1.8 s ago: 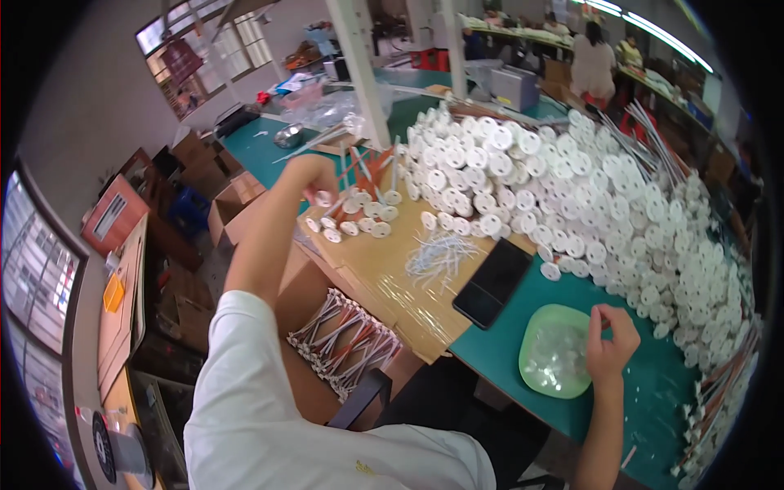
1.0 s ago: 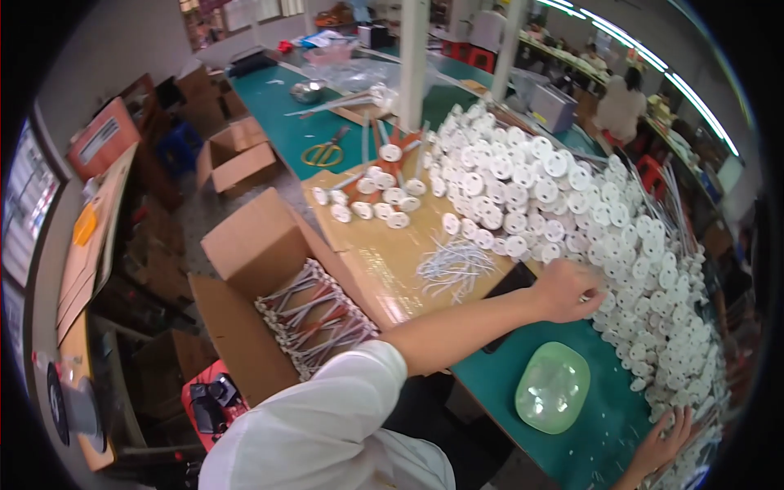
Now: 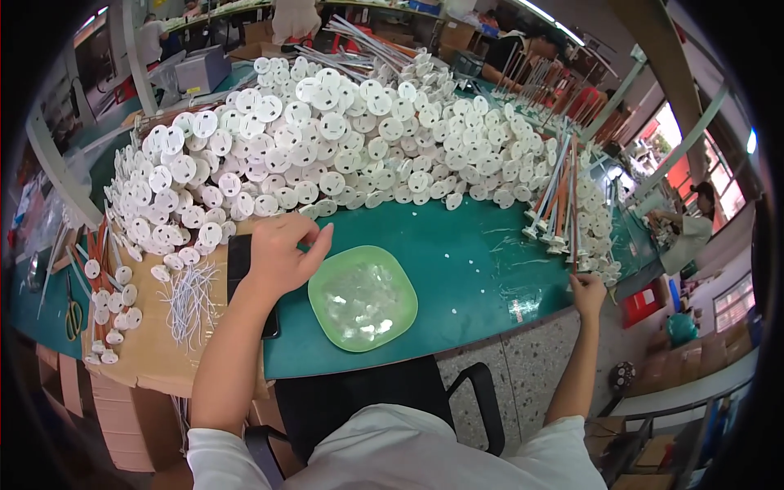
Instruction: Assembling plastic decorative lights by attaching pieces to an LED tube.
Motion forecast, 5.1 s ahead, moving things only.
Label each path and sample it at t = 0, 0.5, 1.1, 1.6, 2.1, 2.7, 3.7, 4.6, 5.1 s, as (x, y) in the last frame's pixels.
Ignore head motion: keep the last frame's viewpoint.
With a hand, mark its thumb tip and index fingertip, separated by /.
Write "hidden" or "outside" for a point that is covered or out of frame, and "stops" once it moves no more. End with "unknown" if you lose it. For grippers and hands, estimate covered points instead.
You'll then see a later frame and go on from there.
LED strip with round white base: (575, 239) (344, 177) (310, 153) (319, 160) (271, 155) (271, 150) (268, 229) (290, 238) (285, 244)
small clear plastic tab: hidden hidden hidden hidden hidden hidden (350, 247) (348, 263) (352, 263)
left hand: (325, 229)/(312, 242) (367, 268)/(357, 205) (329, 229)/(364, 229) (353, 269)/(368, 244) (340, 264)/(353, 223) (329, 273)/(343, 232) (342, 256)/(336, 212) (337, 271)/(338, 218) (343, 281)/(343, 226)
right hand: (575, 274)/(579, 277) (371, 228)/(376, 219) (363, 262)/(344, 249) (367, 261)/(352, 249) (367, 252)/(371, 234) (357, 301)/(344, 295) (365, 248)/(379, 227) (357, 266)/(365, 257) (366, 263)/(366, 256)

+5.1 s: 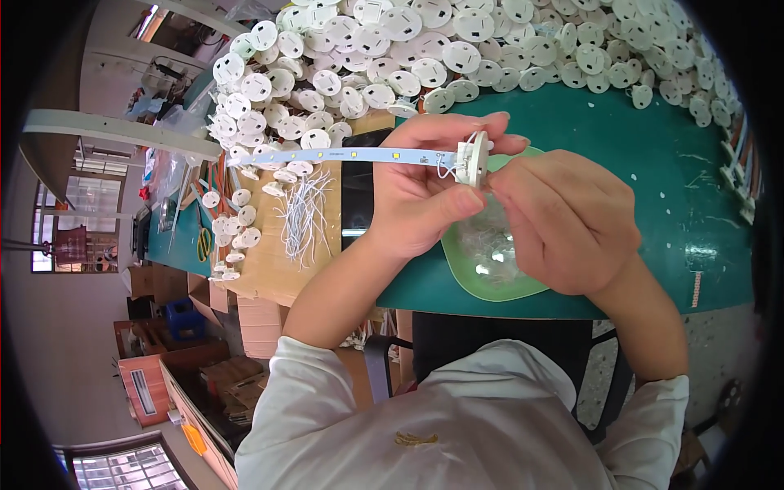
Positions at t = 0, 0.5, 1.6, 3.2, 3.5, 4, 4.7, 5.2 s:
LED strip with round white base: (371, 154) (358, 143) (339, 179) (193, 232) (200, 215) (197, 206) hidden hidden
left hand: (466, 213)/(473, 119) (477, 184)/(468, 113) (497, 217)/(473, 155) (212, 235)/(208, 249) (224, 222)/(215, 231) (213, 210)/(207, 223) (506, 129)/(477, 145) (493, 150)/(470, 166)
right hand: (512, 183)/(508, 173) (516, 138)/(510, 131) (493, 160)/(484, 169) (536, 118)/(537, 118) (536, 117)/(537, 117) (536, 124)/(539, 125) (670, 160)/(680, 180) (735, 173)/(743, 162)

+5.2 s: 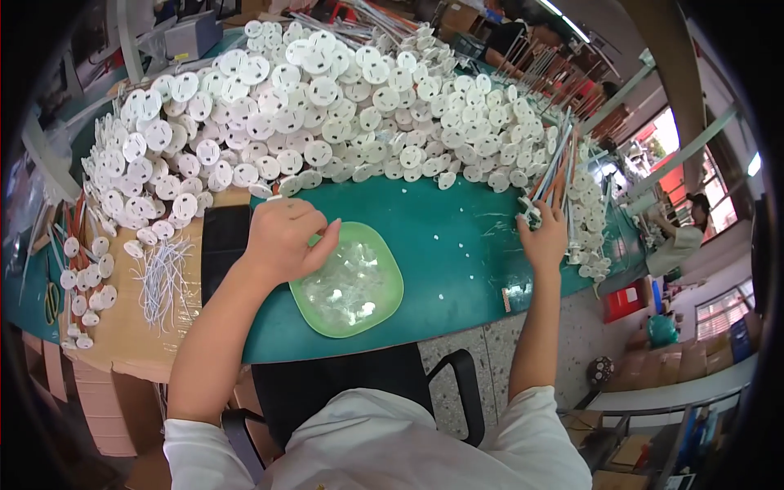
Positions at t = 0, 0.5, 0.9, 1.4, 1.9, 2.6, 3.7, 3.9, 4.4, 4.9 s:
LED strip with round white base: (546, 184) (422, 127) (303, 137) (316, 139) (308, 133) (251, 148) (254, 159) (262, 174) (263, 178) (254, 172)
left hand: (331, 226)/(314, 238) (357, 247)/(362, 219) (341, 219)/(356, 211) (344, 237)/(360, 222) (334, 241)/(347, 209) (322, 199)/(314, 171) (336, 227)/(340, 194) (317, 251)/(345, 194) (313, 253)/(339, 193) (307, 255)/(327, 193)
right hand: (529, 215)/(538, 206) (431, 217)/(434, 203) (356, 226)/(349, 213) (360, 237)/(361, 220) (355, 227)/(351, 214) (337, 298)/(325, 292) (350, 259)/(370, 264) (334, 261)/(358, 286) (332, 261)/(335, 260) (374, 223)/(375, 218)

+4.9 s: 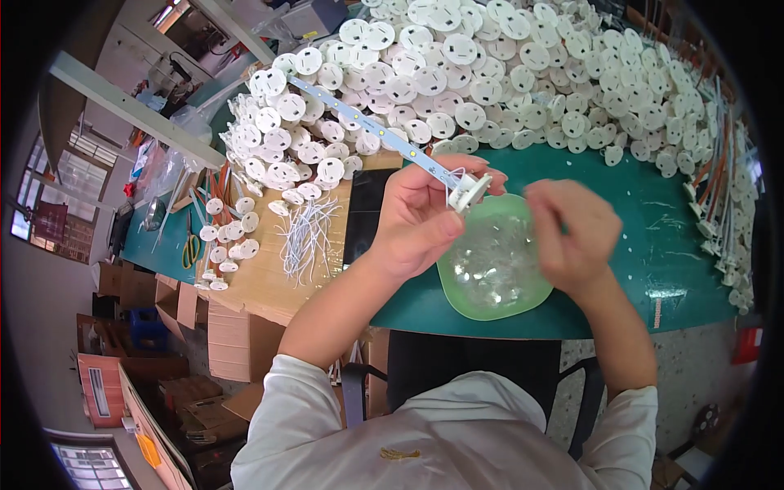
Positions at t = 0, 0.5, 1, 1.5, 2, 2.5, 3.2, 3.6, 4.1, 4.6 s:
LED strip with round white base: (386, 135) (406, 150) (408, 151) (391, 153) (403, 159) (387, 161) (399, 160) (381, 114) (446, 60) (144, 215)
small clear plastic tab: (489, 223) (505, 215) hidden hidden hidden hidden hidden hidden hidden hidden
left hand: (447, 229)/(475, 158) (479, 244)/(494, 173) (490, 243)/(506, 184) (477, 249)/(491, 181) (475, 270)/(497, 199) (465, 291)/(496, 214) (475, 283)/(500, 207) (485, 270)/(488, 160) (470, 227)/(479, 141) (180, 243)/(171, 233)
right hand: (532, 198)/(533, 192) (518, 230)/(517, 220) (517, 240)/(511, 220) (510, 239)/(508, 222) (518, 262)/(512, 248) (509, 259)/(507, 253) (517, 252)/(510, 250) (510, 250)/(528, 239) (520, 212)/(515, 205) (555, 163)/(559, 169)

